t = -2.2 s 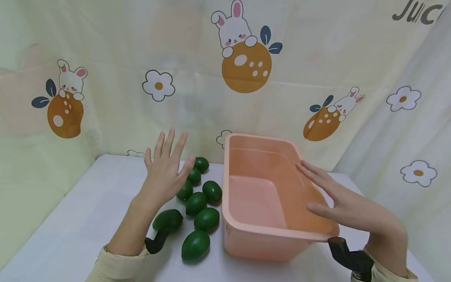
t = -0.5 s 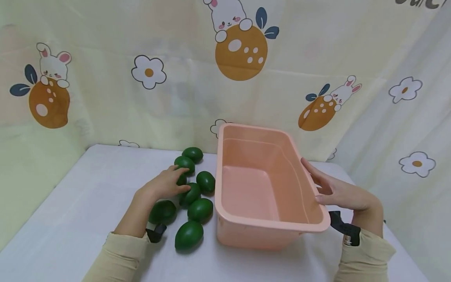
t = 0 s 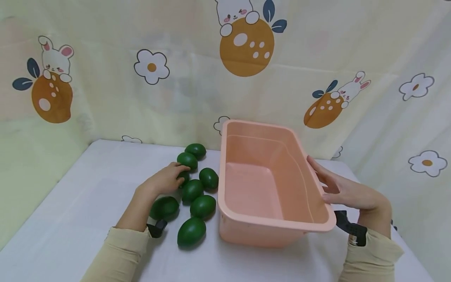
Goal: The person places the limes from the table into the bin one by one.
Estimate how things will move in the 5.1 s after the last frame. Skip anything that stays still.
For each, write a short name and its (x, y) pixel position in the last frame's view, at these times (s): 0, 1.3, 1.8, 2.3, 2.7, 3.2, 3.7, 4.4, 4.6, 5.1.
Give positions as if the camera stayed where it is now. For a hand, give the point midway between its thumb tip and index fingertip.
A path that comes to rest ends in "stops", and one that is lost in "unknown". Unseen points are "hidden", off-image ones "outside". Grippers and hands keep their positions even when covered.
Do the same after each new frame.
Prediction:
green lime: (183, 178) (177, 168) (190, 144) (268, 161) (272, 171) (262, 171) (261, 178) (258, 210) stops
left hand: (196, 172) (191, 167) (205, 144) (269, 162) (276, 176) (273, 178) (274, 179) (271, 176) (271, 177) (252, 157)

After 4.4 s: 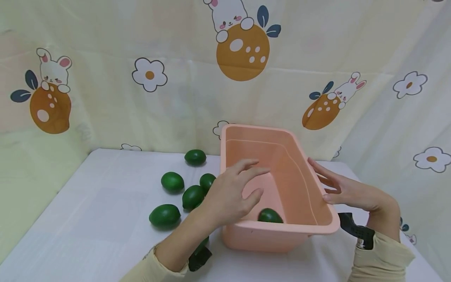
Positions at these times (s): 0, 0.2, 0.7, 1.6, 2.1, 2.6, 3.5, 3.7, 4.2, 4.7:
green lime: (173, 183) (173, 183) (173, 183) (173, 183) hidden hidden (174, 161) (174, 154) (189, 146) (224, 157)
left hand: (271, 178) (271, 180) (252, 160) (202, 169) (193, 179) (190, 183) (191, 159) (192, 152) (212, 146) (252, 164)

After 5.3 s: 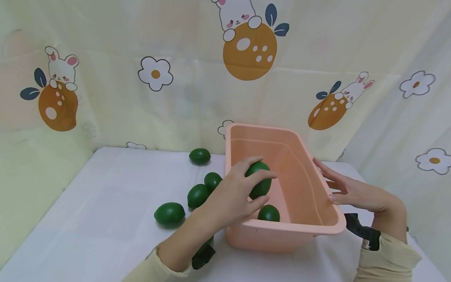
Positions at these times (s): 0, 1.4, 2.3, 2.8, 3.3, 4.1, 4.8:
green lime: (258, 179) (258, 179) (242, 213) stops
left hand: (278, 185) (277, 182) (274, 183) (270, 179) (212, 143) (223, 173) (227, 181)

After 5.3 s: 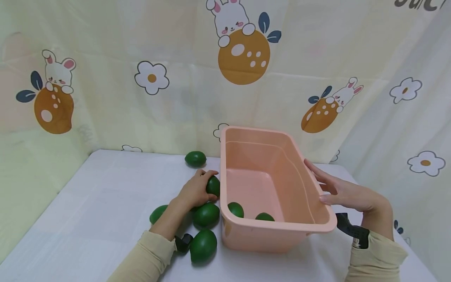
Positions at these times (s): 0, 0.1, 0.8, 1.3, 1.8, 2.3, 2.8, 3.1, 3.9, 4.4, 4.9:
green lime: (213, 186) (213, 187) (210, 178) (205, 170) (202, 159) (207, 150) (219, 153) (227, 157) (261, 182) (255, 183) (256, 184)
left hand: (225, 184) (225, 185) (223, 176) (219, 167) (216, 156) (220, 146) (231, 150) (240, 155) (273, 181) stops

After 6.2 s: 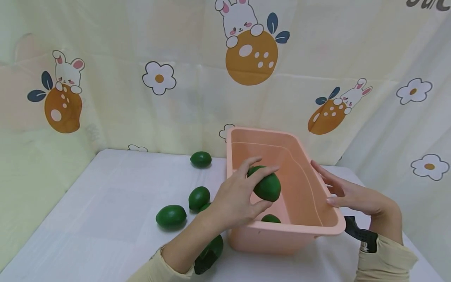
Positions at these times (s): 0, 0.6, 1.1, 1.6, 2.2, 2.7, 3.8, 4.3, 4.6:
green lime: (266, 184) (277, 200) stops
left hand: (281, 183) (280, 187) (275, 181) (253, 162) (214, 164) (211, 192) (220, 200) stops

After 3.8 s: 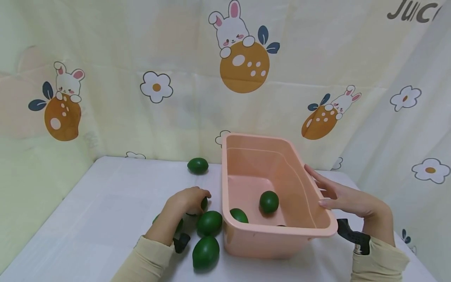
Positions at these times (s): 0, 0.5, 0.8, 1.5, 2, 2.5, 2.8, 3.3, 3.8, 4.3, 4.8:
green lime: (201, 203) (200, 204) (200, 203) (200, 199) (201, 187) (202, 176) (203, 173) (204, 170) (204, 169) (206, 169) (207, 167)
left hand: (215, 205) (215, 206) (215, 205) (215, 200) (218, 187) (219, 174) (220, 170) (221, 167) (221, 165) (222, 164) (223, 162)

